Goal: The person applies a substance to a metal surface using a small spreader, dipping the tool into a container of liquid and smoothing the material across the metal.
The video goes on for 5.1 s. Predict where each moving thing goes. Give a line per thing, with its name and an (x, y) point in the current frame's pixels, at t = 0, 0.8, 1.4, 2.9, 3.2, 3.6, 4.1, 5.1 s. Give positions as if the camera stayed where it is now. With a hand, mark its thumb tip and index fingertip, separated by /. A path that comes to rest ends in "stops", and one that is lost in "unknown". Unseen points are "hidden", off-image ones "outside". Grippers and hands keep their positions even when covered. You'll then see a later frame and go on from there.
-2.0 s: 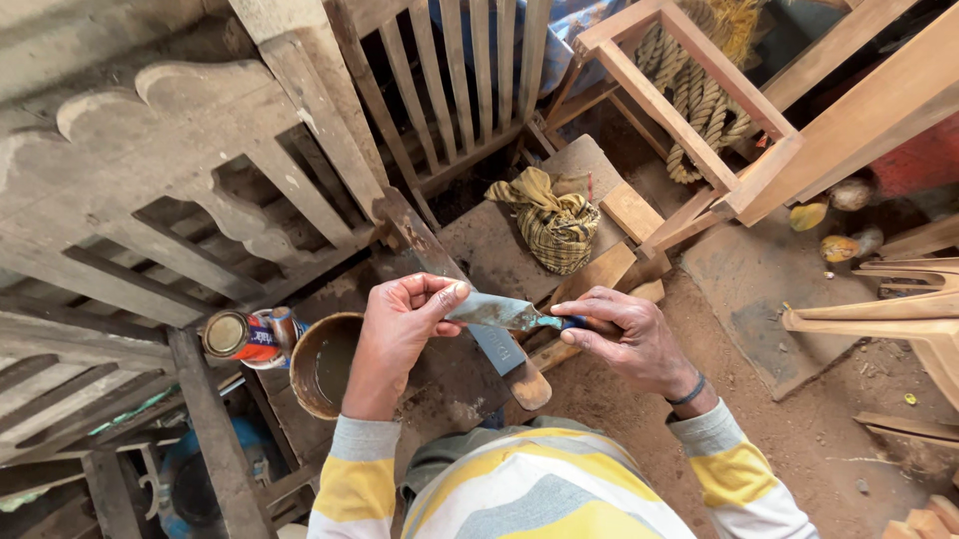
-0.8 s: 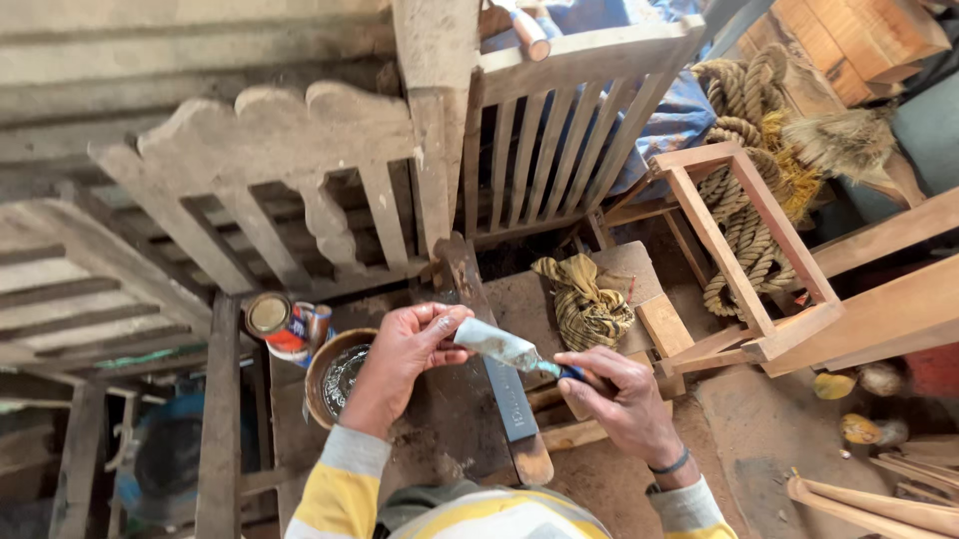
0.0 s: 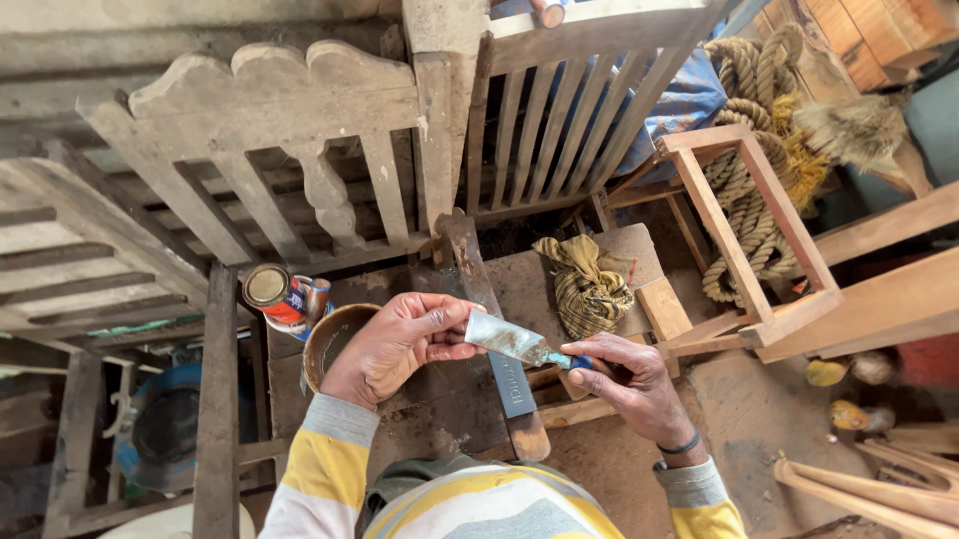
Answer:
metal-bladed tool with blue collar and wooden handle: (545, 355) (551, 363) (558, 367) (543, 343) (489, 340) (429, 325) (400, 327) (431, 297)
left hand: (460, 310)/(478, 313) (480, 326)/(486, 327) (471, 331)/(489, 330) (477, 330)/(480, 301) (455, 307)/(438, 293) (358, 338)/(360, 340) (351, 342)/(349, 335) (367, 289)/(382, 283)
right hand: (572, 379)/(565, 350) (579, 387)/(574, 360) (586, 388)/(580, 361) (569, 367)/(568, 341) (515, 364)/(516, 340) (447, 339)/(451, 323) (415, 338)/(421, 327) (452, 316)/(456, 299)

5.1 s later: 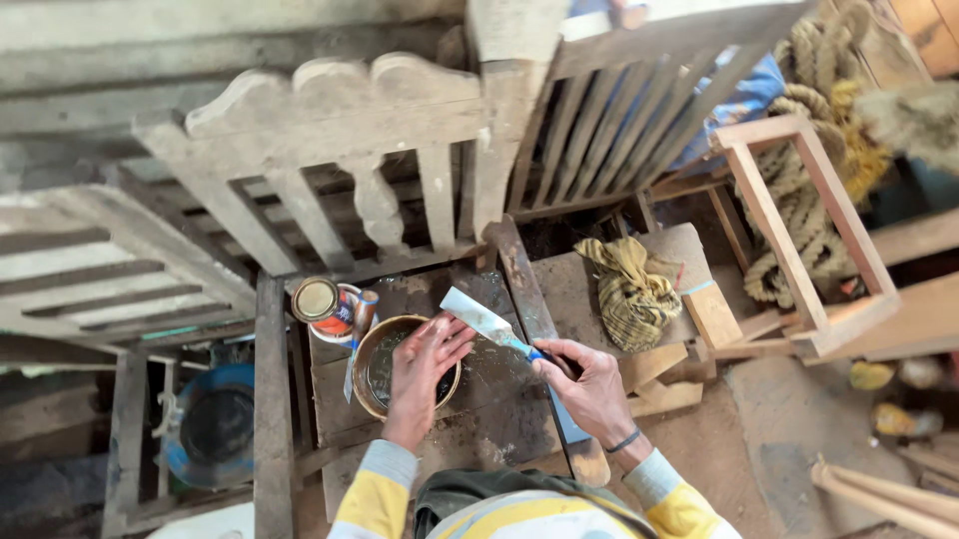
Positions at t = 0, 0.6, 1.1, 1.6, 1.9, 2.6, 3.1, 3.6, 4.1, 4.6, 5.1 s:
metal-bladed tool with blue collar and wooden handle: (511, 340) (609, 376) (673, 420) (682, 408) (664, 387) (618, 401) (653, 387) (685, 380) (695, 388) (678, 395) (643, 418)
blue rectangular sharpening stone: (563, 404) (563, 404) (560, 386) (565, 384) (475, 370) (409, 406) (416, 353) (529, 367) (561, 379) (566, 379) (564, 368)
left hand: (439, 328)/(451, 318) (550, 332)/(553, 323) (590, 384)/(548, 351) (604, 386)/(544, 347) (476, 367)/(497, 359) (430, 375)/(398, 371) (443, 363)/(420, 365) (572, 376)/(517, 339) (595, 378)/(541, 331) (598, 380)/(544, 329) (566, 398)/(567, 364)
right hand: (536, 363)/(537, 342) (636, 408)/(639, 387) (698, 443)/(700, 428) (707, 435)/(704, 419) (692, 418)/(687, 403) (645, 429)/(644, 416) (679, 418)/(676, 401) (704, 413)/(703, 394) (715, 421)/(712, 405) (690, 429)/(683, 406) (670, 435)/(659, 444)

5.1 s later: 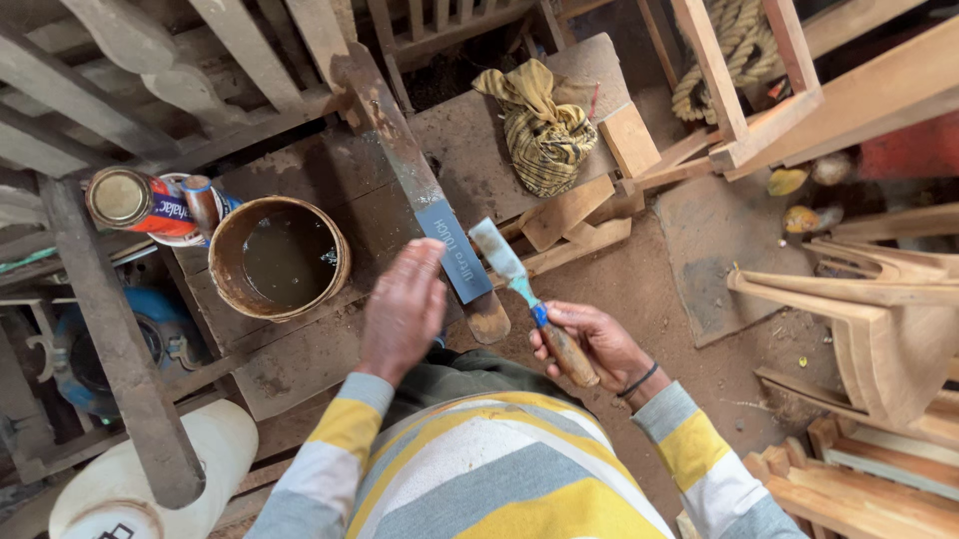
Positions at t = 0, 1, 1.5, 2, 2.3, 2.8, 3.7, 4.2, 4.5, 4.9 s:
metal-bladed tool with blue collar and wooden handle: (527, 295) (507, 282) (491, 282) (503, 321) (473, 249) (460, 251) (454, 257) (449, 263) (480, 328) (473, 321)
left hand: (438, 284)/(435, 244) (474, 293)/(468, 247) (476, 288)/(460, 245) (491, 318)/(468, 277) (454, 247)/(447, 222) (443, 248)/(428, 215) (435, 262)/(423, 232) (432, 260)/(414, 226) (469, 323)/(445, 282) (452, 321)/(443, 295)
right hand: (556, 309)/(545, 320) (526, 311)/(521, 275) (523, 296)/(505, 279) (538, 337)/(521, 320) (503, 254)/(484, 244) (487, 254)/(470, 246) (485, 264)/(468, 256) (478, 271)/(462, 261) (512, 339)/(495, 323) (498, 326)/(480, 315)

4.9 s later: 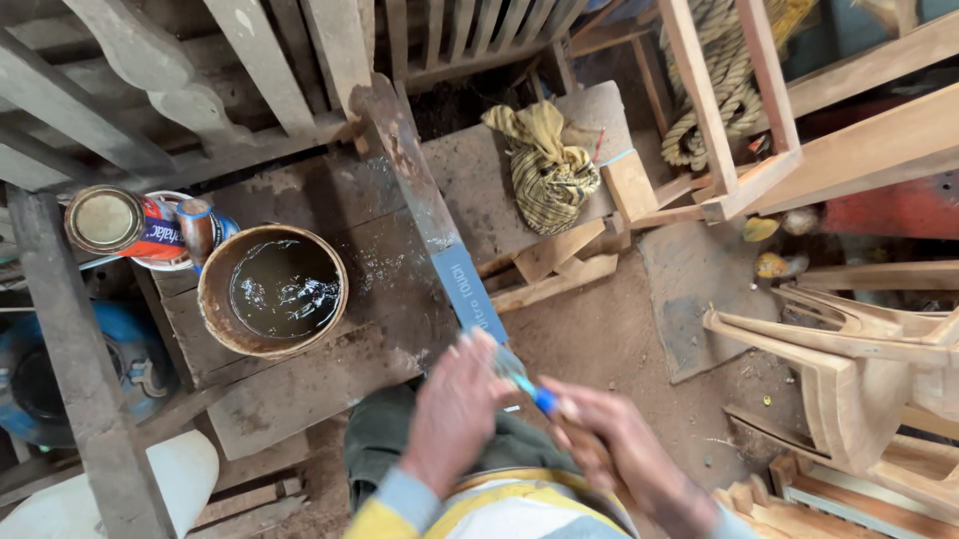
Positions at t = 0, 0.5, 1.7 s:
metal-bladed tool with blue collar and wooden handle: (529, 388) (537, 400) (541, 324)
left hand: (502, 384)/(494, 356) (515, 389)/(494, 347) (518, 326)/(503, 285)
right hand: (564, 401)/(536, 383) (576, 420)/(548, 397) (579, 338)/(554, 342)

